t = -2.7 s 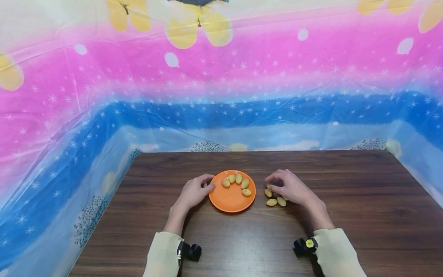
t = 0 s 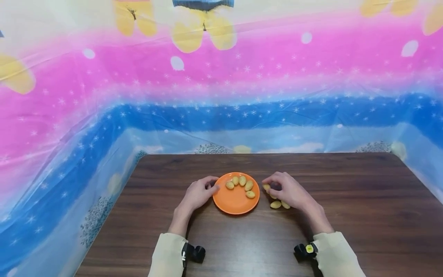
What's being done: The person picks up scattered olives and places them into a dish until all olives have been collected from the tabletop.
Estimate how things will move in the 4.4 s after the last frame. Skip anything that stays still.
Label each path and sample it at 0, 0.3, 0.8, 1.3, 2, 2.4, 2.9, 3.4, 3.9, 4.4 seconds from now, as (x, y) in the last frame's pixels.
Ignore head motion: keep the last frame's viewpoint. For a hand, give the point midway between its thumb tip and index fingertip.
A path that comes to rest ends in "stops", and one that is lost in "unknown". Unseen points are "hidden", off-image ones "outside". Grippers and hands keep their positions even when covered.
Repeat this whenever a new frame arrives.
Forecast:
yellow-green olive: (267, 187) (263, 186) (256, 184) (246, 184) (236, 188) stops
right hand: (259, 184) (256, 183) (248, 182) (239, 183) (229, 188) (228, 188) (234, 188) (245, 188) (255, 187) (262, 188)

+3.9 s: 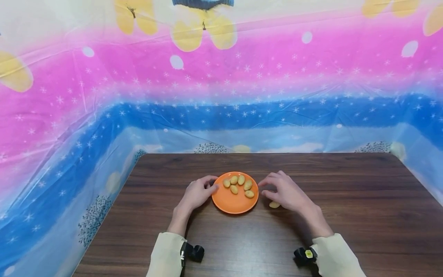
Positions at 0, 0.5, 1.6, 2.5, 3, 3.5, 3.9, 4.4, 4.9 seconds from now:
yellow-green olive: hidden hidden (272, 195) (269, 193) (262, 190) (254, 189) (247, 187) (242, 188) (241, 189)
right hand: (254, 187) (261, 187) (263, 191) (259, 188) (253, 187) (245, 188) (239, 186) (234, 188) (233, 190)

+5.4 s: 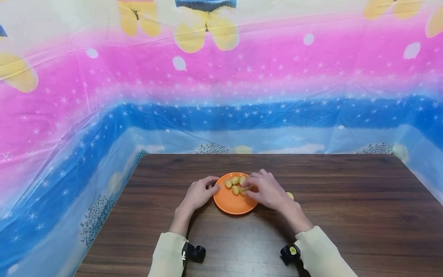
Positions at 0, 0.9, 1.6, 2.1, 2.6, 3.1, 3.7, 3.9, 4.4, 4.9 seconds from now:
yellow-green olive: (289, 196) (289, 196) (289, 196) (289, 196) (289, 196) (289, 197) (290, 197) (289, 196) (287, 194) (281, 192)
right hand: (238, 188) (254, 188) (264, 189) (272, 189) (279, 190) (280, 193) (281, 193) (281, 192) (279, 190) (272, 189)

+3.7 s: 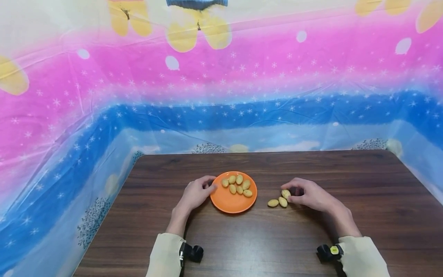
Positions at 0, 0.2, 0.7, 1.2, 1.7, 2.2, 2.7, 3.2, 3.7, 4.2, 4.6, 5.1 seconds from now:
yellow-green olive: (286, 195) (285, 194) (283, 192) (276, 190) (266, 190) (255, 190) (247, 191) (242, 197) stops
right hand: (277, 191) (277, 190) (275, 188) (268, 187) (258, 187) (248, 187) (239, 189) (234, 194) (234, 195) (242, 193) (250, 191) (257, 192)

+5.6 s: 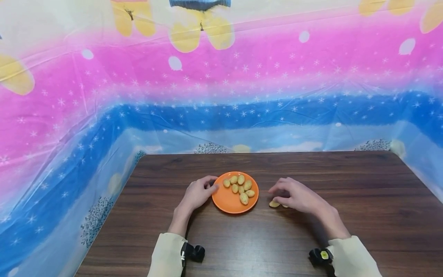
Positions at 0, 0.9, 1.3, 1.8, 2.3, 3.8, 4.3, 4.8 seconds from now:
yellow-green olive: (285, 205) (284, 202) (284, 201) (284, 200) (279, 197) (247, 192) (238, 194) (236, 197)
right hand: (265, 193) (270, 198) (272, 200) (272, 199) (268, 195) (238, 191) (229, 193) (227, 195)

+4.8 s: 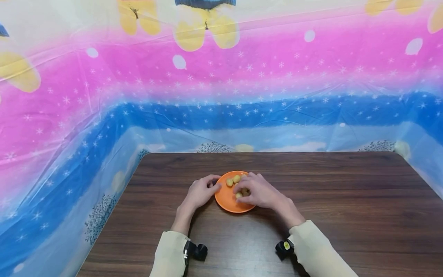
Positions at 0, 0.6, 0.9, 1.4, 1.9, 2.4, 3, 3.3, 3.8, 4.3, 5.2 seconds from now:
yellow-green olive: (276, 204) (276, 204) (276, 204) (276, 204) (276, 204) (276, 204) (277, 203) (276, 203) (274, 201) (266, 197) (252, 191)
right hand: (230, 195) (232, 194) (237, 191) (248, 191) (255, 193) (259, 196) (264, 200) (265, 200) (263, 199) (257, 195) (243, 190)

